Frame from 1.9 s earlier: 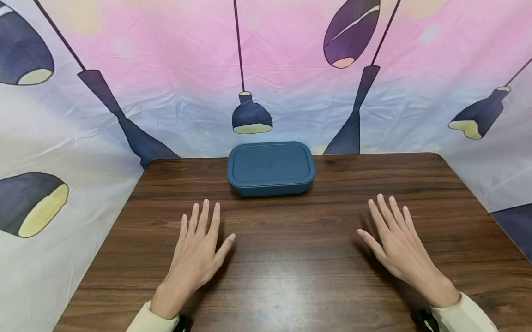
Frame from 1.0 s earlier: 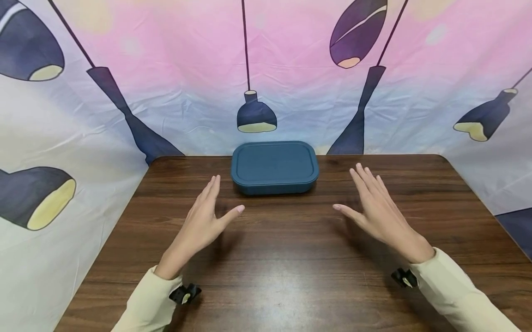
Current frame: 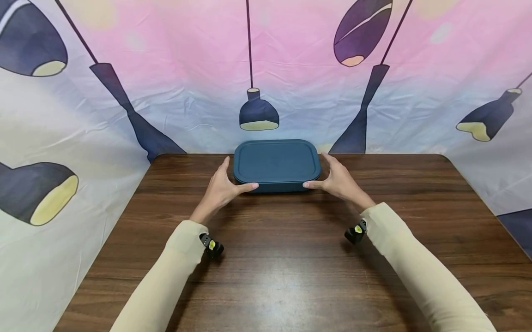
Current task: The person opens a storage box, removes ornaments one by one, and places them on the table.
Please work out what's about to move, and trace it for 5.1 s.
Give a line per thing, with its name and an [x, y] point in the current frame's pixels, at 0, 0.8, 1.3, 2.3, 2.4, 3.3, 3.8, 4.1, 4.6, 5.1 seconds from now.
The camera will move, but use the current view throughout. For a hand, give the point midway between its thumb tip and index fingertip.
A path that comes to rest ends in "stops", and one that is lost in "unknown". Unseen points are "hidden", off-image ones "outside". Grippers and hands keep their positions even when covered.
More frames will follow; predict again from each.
dark teal box lid: [277, 161] [277, 161] [279, 160] [282, 188] [284, 192] [287, 222] [286, 227] stops
right hand: [307, 167] [303, 167] [306, 169] [316, 198] [317, 202] [320, 232] [318, 237] [318, 239] [318, 241] [324, 224]

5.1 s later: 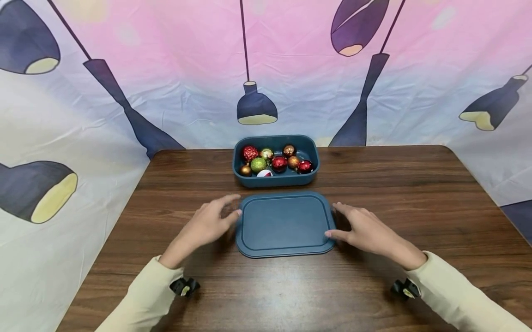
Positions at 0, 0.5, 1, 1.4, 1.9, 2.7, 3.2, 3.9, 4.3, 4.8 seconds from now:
shiny red patterned ornament: [304, 167] [304, 167] [304, 167] [304, 167] [304, 167] [304, 167] [303, 166] [308, 159] [313, 152] [331, 155]
left hand: [234, 204] [227, 169] [230, 163] [234, 164] stops
right hand: [323, 218] [321, 191] [316, 172] [310, 164] [305, 161] [296, 165] [295, 165] [299, 157] [306, 150] [325, 154]

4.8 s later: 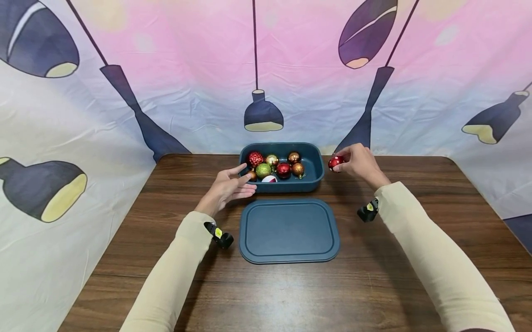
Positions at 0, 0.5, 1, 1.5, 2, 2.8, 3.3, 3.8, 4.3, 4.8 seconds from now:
shiny red patterned ornament: [336, 163] [340, 174] stops
right hand: [329, 162] [334, 173] [334, 175] [336, 167] [323, 159] [295, 167] [292, 168] [289, 170] [289, 171] [293, 166]

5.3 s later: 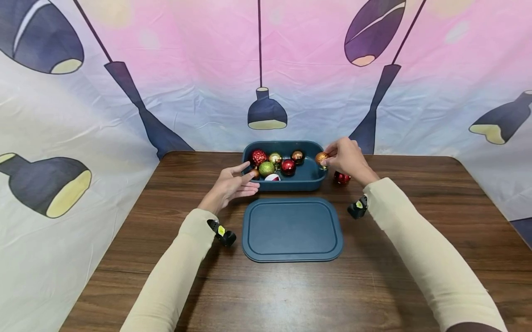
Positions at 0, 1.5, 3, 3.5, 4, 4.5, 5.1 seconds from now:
matte orange-gold ornament: [322, 160] [359, 176] [356, 185] stops
right hand: [316, 158] [354, 176] [345, 167] [310, 166] [292, 169] [283, 168] [280, 169]

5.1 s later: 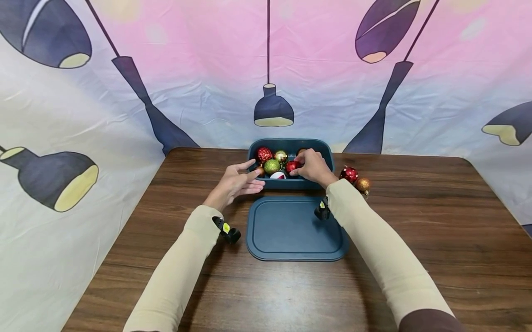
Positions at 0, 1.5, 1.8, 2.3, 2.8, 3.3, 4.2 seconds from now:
glossy red ornament: [293, 168] [331, 155] [351, 158] [376, 169] [382, 182] [381, 187] [381, 188]
right hand: [285, 167] [325, 153] [345, 156] [370, 168] [378, 181] [379, 187] [371, 171]

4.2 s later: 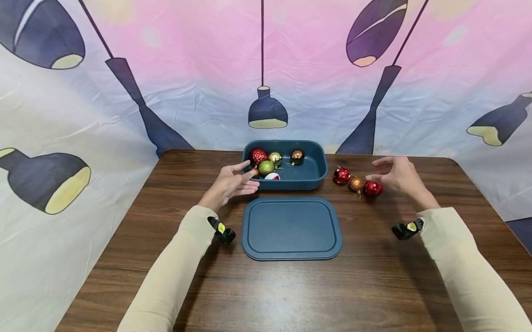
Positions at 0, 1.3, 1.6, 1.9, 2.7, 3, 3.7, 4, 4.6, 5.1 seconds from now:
shiny bronze ornament: [297, 157] [297, 157] [297, 157] [297, 157] [295, 159] [296, 158] [312, 148] [324, 151] [341, 171] [346, 187]
right hand: [363, 171] [297, 160] [294, 157] [292, 155] [288, 159] [289, 158] [307, 148] [318, 151] [337, 171] [342, 187]

